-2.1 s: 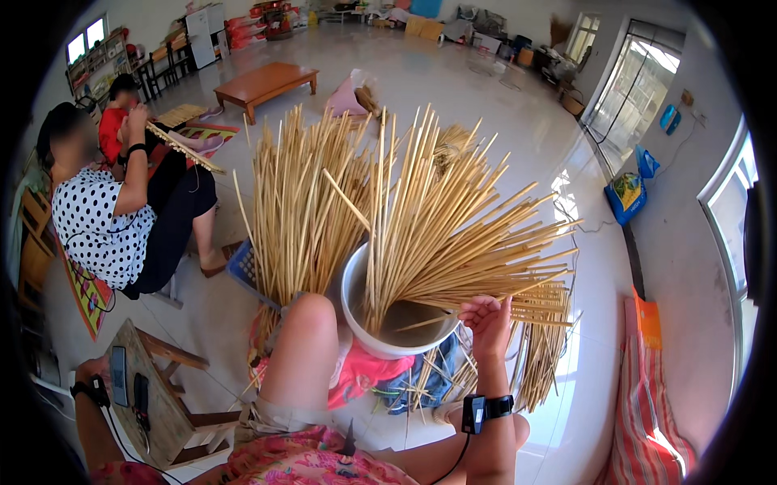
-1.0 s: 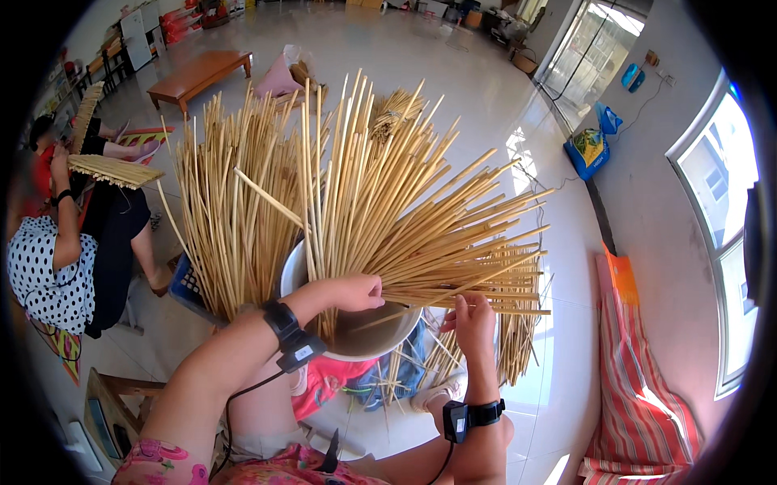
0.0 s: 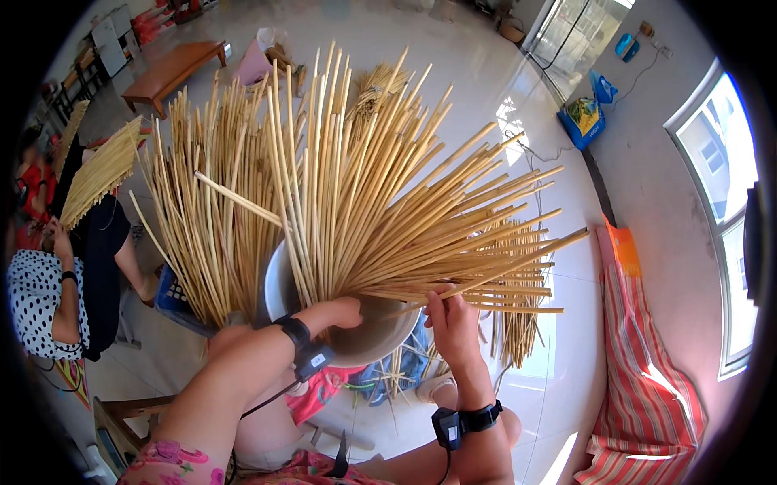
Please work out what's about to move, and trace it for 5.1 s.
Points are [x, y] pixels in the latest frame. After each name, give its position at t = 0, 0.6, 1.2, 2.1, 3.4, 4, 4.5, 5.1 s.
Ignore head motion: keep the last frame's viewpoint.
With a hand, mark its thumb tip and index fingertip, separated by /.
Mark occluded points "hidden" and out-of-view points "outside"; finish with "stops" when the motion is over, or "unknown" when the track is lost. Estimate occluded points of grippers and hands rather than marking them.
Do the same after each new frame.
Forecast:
long pale reed stalk: [483, 279] [485, 296] [538, 298] [526, 287] [533, 282] [562, 307] [557, 301] [565, 289]
left hand: [360, 322]/[353, 312] [379, 319]/[386, 317] [399, 315]/[400, 323] [419, 318]/[417, 322] [431, 317]/[423, 328] [416, 326]/[415, 324] [422, 323]/[411, 335] [441, 322]/[442, 330]
right hand: [432, 295]/[432, 298] [434, 306]/[430, 309] [541, 293]/[524, 299] [503, 290]/[490, 296] [480, 295]/[473, 298] [560, 301]/[542, 311] [544, 299]/[531, 304] [486, 301]/[483, 306]

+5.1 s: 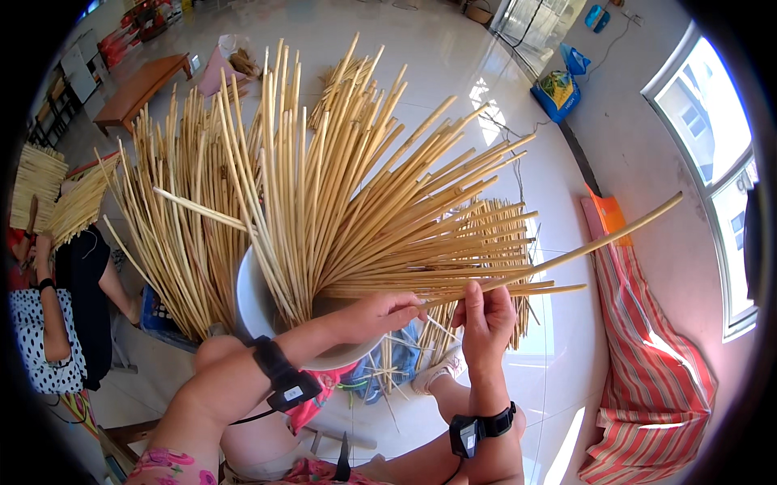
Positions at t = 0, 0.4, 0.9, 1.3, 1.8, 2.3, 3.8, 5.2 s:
long pale reed stalk: [549, 263] [542, 260] [541, 286] [507, 271] [491, 272] [536, 282] [534, 280] [530, 271]
left hand: [417, 312]/[421, 320] [416, 311]/[412, 321] [383, 318]/[378, 315] [350, 319]/[347, 306] [347, 319]/[357, 312] [376, 320]/[380, 324] [396, 322]/[401, 326] [390, 314]/[394, 319]
right hand: [462, 285]/[460, 291] [455, 287]/[449, 293] [522, 283]/[504, 292] [437, 291]/[434, 293] [423, 293]/[419, 294] [550, 274]/[531, 285] [519, 276]/[507, 284] [487, 278]/[479, 286]

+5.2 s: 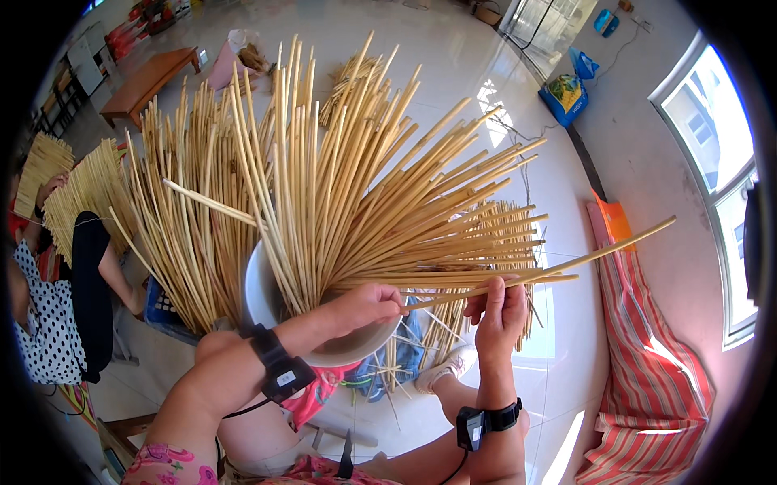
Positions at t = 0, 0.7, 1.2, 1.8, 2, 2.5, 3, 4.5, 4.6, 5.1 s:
long pale reed stalk: [540, 273] [540, 274] [539, 275] [518, 293] [499, 284] [514, 261] [546, 292] [517, 265] [461, 260] [312, 212]
left hand: [400, 312]/[404, 317] [403, 315]/[406, 325] [397, 318]/[409, 326] [346, 308]/[348, 309] [356, 310]/[363, 314] [403, 312]/[408, 307] [366, 314]/[357, 313] [377, 281]/[375, 279] [400, 285]/[408, 280] [288, 190]/[310, 197]
right hand: [498, 279]/[490, 286] [498, 276]/[494, 282] [493, 278]/[491, 283] [427, 299]/[430, 298] [415, 306]/[416, 307] [423, 292]/[422, 298] [539, 283]/[518, 294] [570, 295]/[549, 283] [512, 287]/[493, 272] [353, 370]/[345, 355]

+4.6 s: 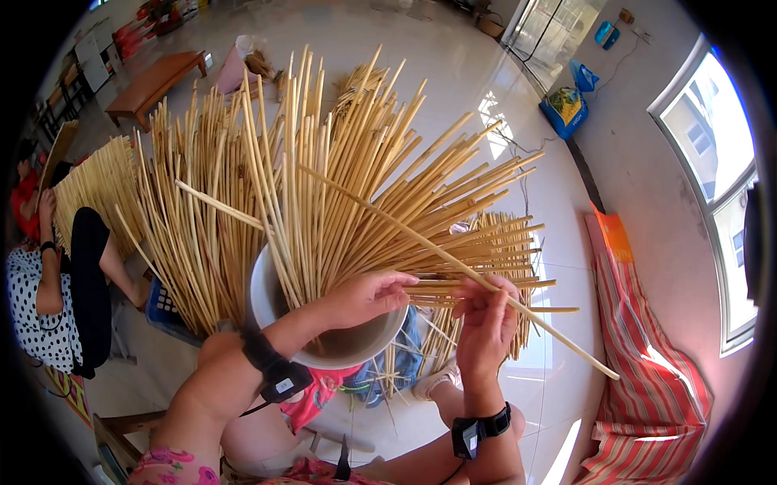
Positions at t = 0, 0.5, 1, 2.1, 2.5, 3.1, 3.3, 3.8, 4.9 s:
long pale reed stalk: [461, 267] [319, 219] [277, 185] [463, 311] [472, 286] [532, 298] [537, 287] [552, 287] [549, 285]
left hand: [402, 290]/[410, 287] [297, 197]/[318, 204] [292, 199]/[302, 206] [352, 317]/[356, 311] [405, 317]/[409, 312] [388, 316]/[380, 314] [391, 318]/[382, 317] [392, 315]/[384, 322] [387, 319]/[382, 311]
right hand: [509, 293]/[491, 279] [355, 371]/[347, 357] [406, 323]/[399, 318] [421, 310]/[417, 308] [423, 301]/[416, 305] [552, 290]/[532, 297] [531, 285]/[517, 290] [533, 283]/[516, 293] [522, 279]/[509, 289]

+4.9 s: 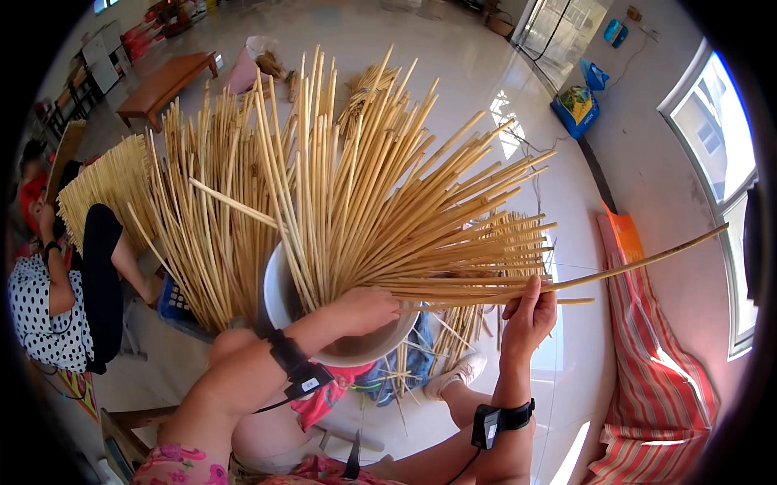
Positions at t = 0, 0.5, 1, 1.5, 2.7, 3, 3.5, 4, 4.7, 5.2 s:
long pale reed stalk: [561, 285] [522, 156] [120, 138] [177, 157] hidden hidden hidden hidden hidden hidden
reed stalk with a dark tip: hidden hidden hidden hidden hidden [286, 208] [289, 215] [294, 219] [473, 238] [502, 243]
left hand: [399, 318]/[395, 309] [401, 267]/[402, 260] [157, 195]/[164, 186] [203, 234]/[203, 236] [295, 237]/[274, 219] [305, 235]/[288, 228] [321, 240]/[303, 240] [325, 256]/[308, 254] [398, 316]/[401, 304] [349, 317]/[354, 307]
right hand: [534, 279]/[521, 289] [494, 281]/[482, 270] [491, 286]/[478, 277] [468, 284]/[458, 281] [452, 287]/[445, 289] [446, 288]/[441, 292] [440, 288]/[434, 297] [435, 290]/[432, 295] [420, 291]/[423, 290] [438, 292]/[441, 294]

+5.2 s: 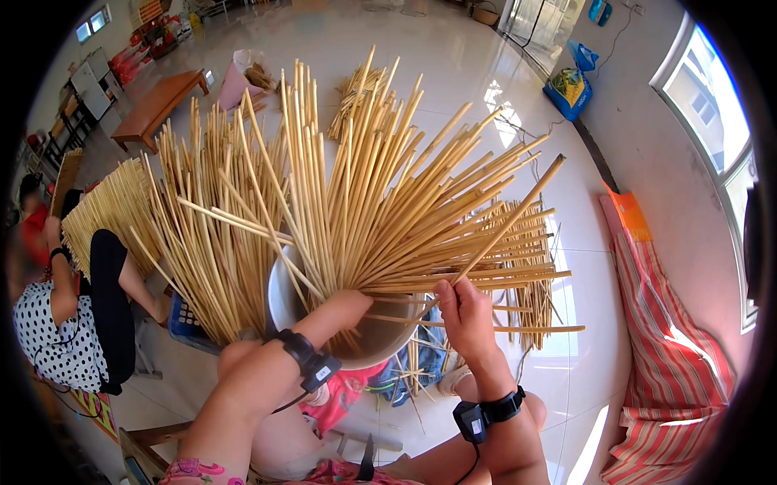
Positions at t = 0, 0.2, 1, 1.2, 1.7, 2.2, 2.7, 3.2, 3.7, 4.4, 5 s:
reed stalk with a dark tip: [500, 233] [499, 239] [479, 281] [485, 284] [513, 267] [540, 279] [538, 277] stops
left hand: [357, 320]/[361, 310] [356, 315]/[358, 303] [381, 305]/[382, 282] [375, 309]/[373, 297] [401, 312]/[411, 310] [406, 304]/[402, 313] [409, 308]/[424, 304] [411, 297]/[408, 304] [417, 300]/[425, 299] [410, 303]/[412, 307] [408, 301]/[407, 307]
right hand: [440, 288]/[443, 290] [436, 294]/[439, 293] [440, 293]/[438, 292] [440, 296]/[439, 295] [477, 278]/[467, 286] [560, 270]/[541, 279] [552, 268]/[533, 278] [521, 266]/[504, 271] [533, 266]/[516, 272] [524, 267]/[506, 273] [515, 270]/[500, 275]

